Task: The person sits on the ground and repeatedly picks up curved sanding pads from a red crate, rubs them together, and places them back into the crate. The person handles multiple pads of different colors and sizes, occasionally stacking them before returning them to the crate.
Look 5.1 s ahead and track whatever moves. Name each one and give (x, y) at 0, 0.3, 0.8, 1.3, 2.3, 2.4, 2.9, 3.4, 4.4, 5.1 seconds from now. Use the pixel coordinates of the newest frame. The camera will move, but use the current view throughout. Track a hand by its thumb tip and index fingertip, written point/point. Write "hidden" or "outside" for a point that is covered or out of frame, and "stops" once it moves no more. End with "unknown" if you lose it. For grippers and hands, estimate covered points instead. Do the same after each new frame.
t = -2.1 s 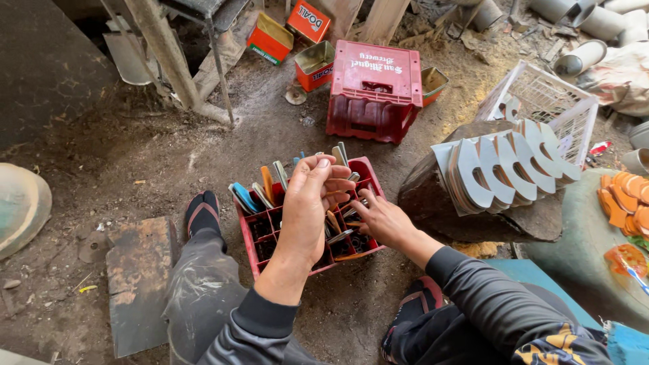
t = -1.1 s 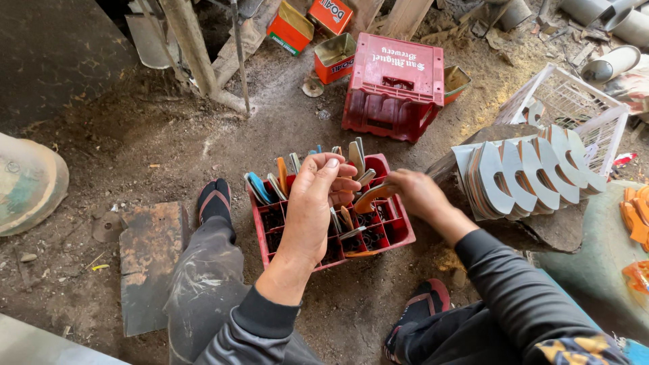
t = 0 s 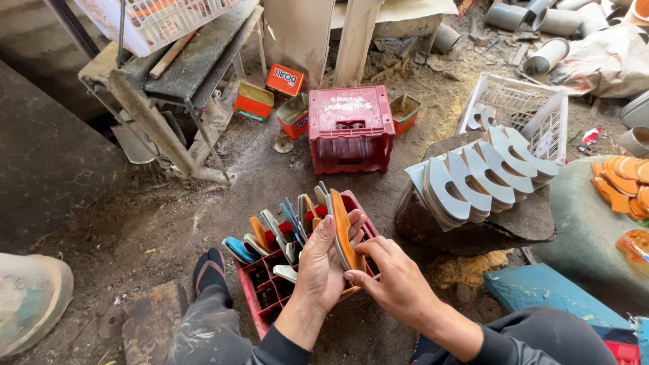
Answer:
orange curved pad: (343, 228) (347, 231) (342, 236) (349, 236) (341, 244) (340, 245) (338, 241) (380, 197) (341, 239) (342, 240)
grey curved pad: (334, 233) (337, 239) (327, 241) (328, 248) (319, 242) (318, 241) hidden hidden (325, 254) (326, 258)
left hand: (326, 218)/(342, 212) (324, 218)/(347, 208) (325, 220)/(343, 212) (302, 211)/(325, 218) (310, 218)/(325, 213) (309, 220)/(321, 216) (306, 218)/(330, 216) (300, 213)/(323, 211) (310, 222)/(336, 203) (318, 230)/(343, 210)
right hand: (347, 277)/(357, 249) (351, 276)/(355, 253) (344, 275)/(354, 248) (352, 268)/(363, 249) (347, 280)/(357, 258) (344, 282)/(355, 262) (346, 275)/(355, 254) (381, 230)/(393, 218) (349, 276)/(357, 250) (353, 276)/(355, 250)

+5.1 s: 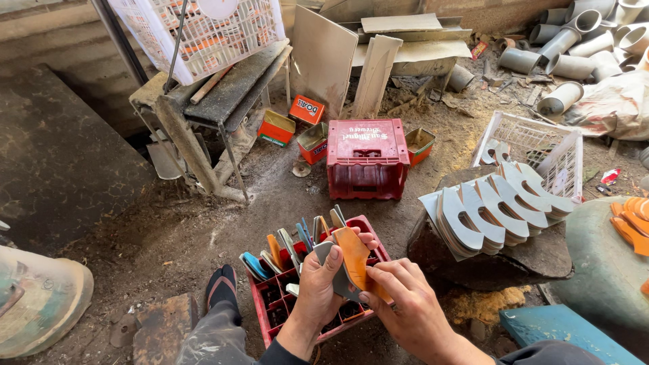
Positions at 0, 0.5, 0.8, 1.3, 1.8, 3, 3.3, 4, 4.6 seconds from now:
orange curved pad: (355, 260) (353, 260) (354, 259) (353, 260) (355, 259) (354, 262) (335, 264) (329, 270) (327, 272)
grey curved pad: (340, 276) (339, 276) (340, 276) (339, 276) (341, 276) (340, 279) (324, 278) (327, 292) (320, 291)
left hand: (333, 247)/(357, 231) (330, 246)/(357, 231) (331, 245)/(358, 232) (330, 250)/(356, 231) (332, 246)/(352, 228) (333, 247)/(357, 234) (297, 233)/(326, 219) (291, 232)/(322, 220) (292, 230)/(320, 223)
right hand: (365, 295)/(368, 270) (365, 294)/(369, 270) (365, 295)/(369, 269) (364, 295)/(369, 272) (367, 293)/(372, 269) (364, 296)/(369, 272) (359, 307)/(375, 252) (365, 323)/(376, 272) (365, 319)/(362, 274)

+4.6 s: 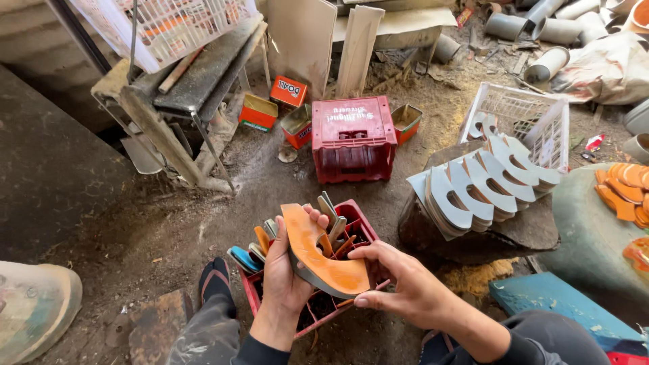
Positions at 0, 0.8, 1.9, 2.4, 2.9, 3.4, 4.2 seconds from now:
grey curved pad: (309, 278) (347, 278) (353, 230) (324, 240) (320, 243) (323, 244) (325, 248)
left hand: (276, 217)/(305, 208) (291, 215)/(322, 214) (282, 219)/(304, 211) (294, 218)/(324, 209) (292, 223)/(319, 211) (296, 224)/(323, 213) (301, 233)/(328, 214)
right hand: (356, 303)/(351, 258) (370, 272)/(358, 256) (356, 267)/(363, 246) (327, 283)/(337, 250) (325, 286)/(335, 256) (330, 286)/(337, 257) (330, 292)/(338, 260)

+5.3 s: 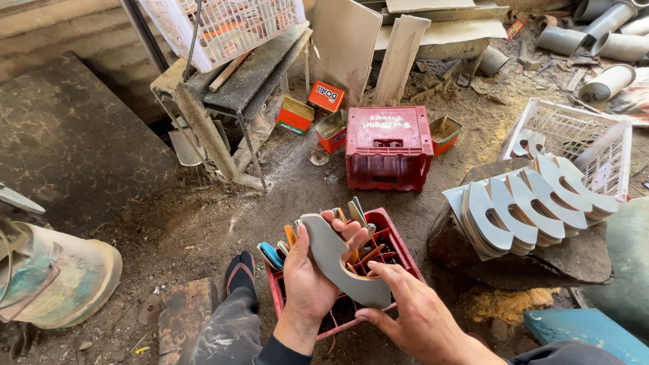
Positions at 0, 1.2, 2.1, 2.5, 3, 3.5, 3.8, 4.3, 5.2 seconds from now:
grey curved pad: (335, 264) (330, 268) (323, 270) (323, 270) (330, 270) (344, 296) (360, 300) (363, 281) (380, 291)
left hand: (297, 226)/(329, 217) (300, 223)/(328, 214) (302, 226)/(331, 217) (306, 227)/(333, 218) (320, 230)/(348, 224) (341, 231)/(339, 262) (355, 232)/(356, 262) (355, 226)/(362, 251) (355, 221)/(361, 256)
right hand: (360, 317)/(372, 262) (368, 311)/(368, 271) (368, 314)/(371, 269) (362, 316)/(366, 269) (358, 329)/(365, 276) (359, 314)/(377, 316) (378, 284)/(383, 316) (387, 272)/(382, 308) (378, 286)/(384, 317)

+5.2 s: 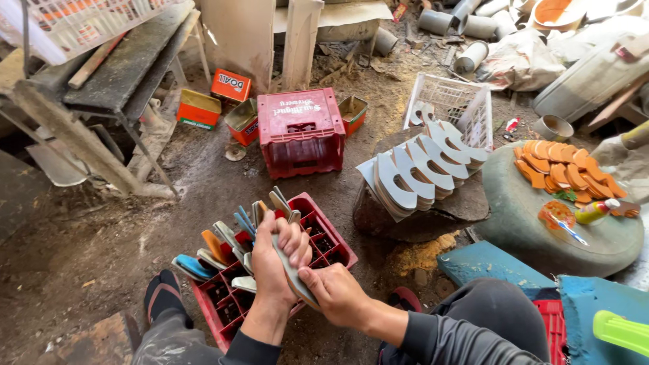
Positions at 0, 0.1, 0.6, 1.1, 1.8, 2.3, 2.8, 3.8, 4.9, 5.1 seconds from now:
grey curved pad: (292, 274) (295, 277) (321, 218) (408, 162) (391, 180) (384, 183) stops
second orange curved pad: hidden hidden hidden hidden hidden hidden hidden (309, 214) (270, 214) (269, 216)
left hand: (267, 209)/(278, 244) (277, 213)/(281, 246) (245, 215)/(278, 214) (259, 219)/(282, 221) (255, 224)/(272, 226) (233, 219)/(250, 220) (222, 215)/(239, 216) (254, 213)/(268, 218) (255, 216)/(260, 207) (250, 216)/(261, 206)
right hand: (303, 269)/(314, 297) (304, 271)/(312, 298) (338, 245)/(341, 232) (407, 177)/(421, 169) (403, 178)/(422, 167) (315, 243)/(314, 227) (305, 234)/(302, 226) (321, 222)/(325, 218) (282, 251)/(284, 230) (287, 249)/(284, 240)

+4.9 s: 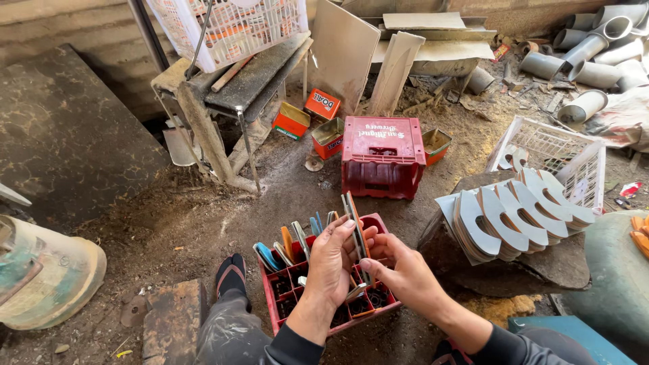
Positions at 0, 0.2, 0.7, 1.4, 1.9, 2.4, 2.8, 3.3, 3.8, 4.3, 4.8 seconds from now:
second orange curved pad: (358, 225) (358, 227) (355, 229) (361, 233) (370, 243) (377, 228) (391, 213) (375, 236) (378, 239) (368, 240) (376, 237)
second grey curved pad: (353, 231) (349, 234) (349, 242) (357, 261) (354, 275) (346, 270) (348, 268) (353, 264) (348, 266) (351, 272) (354, 276)
off-white curved pad: hidden hidden hidden hidden hidden (351, 266) (355, 245) (353, 232) (358, 219) (354, 237) (359, 238)
left hand: (347, 224)/(349, 217) (343, 223)/(352, 217) (349, 222)/(359, 222) (354, 226)/(369, 232) (360, 228)/(370, 233) (348, 230)/(356, 244) (331, 221)/(353, 213) (339, 222)/(361, 220) (328, 217)/(344, 238) (349, 232)/(365, 212) (355, 232)/(368, 214)
right hand: (364, 262)/(366, 243) (368, 262)/(365, 253) (364, 267)/(364, 253) (369, 273)/(368, 253) (366, 278)/(374, 267) (377, 263)/(398, 250) (386, 252)/(397, 233) (372, 271)/(386, 247) (378, 271)/(391, 248) (372, 281)/(378, 248) (378, 275)/(389, 243)

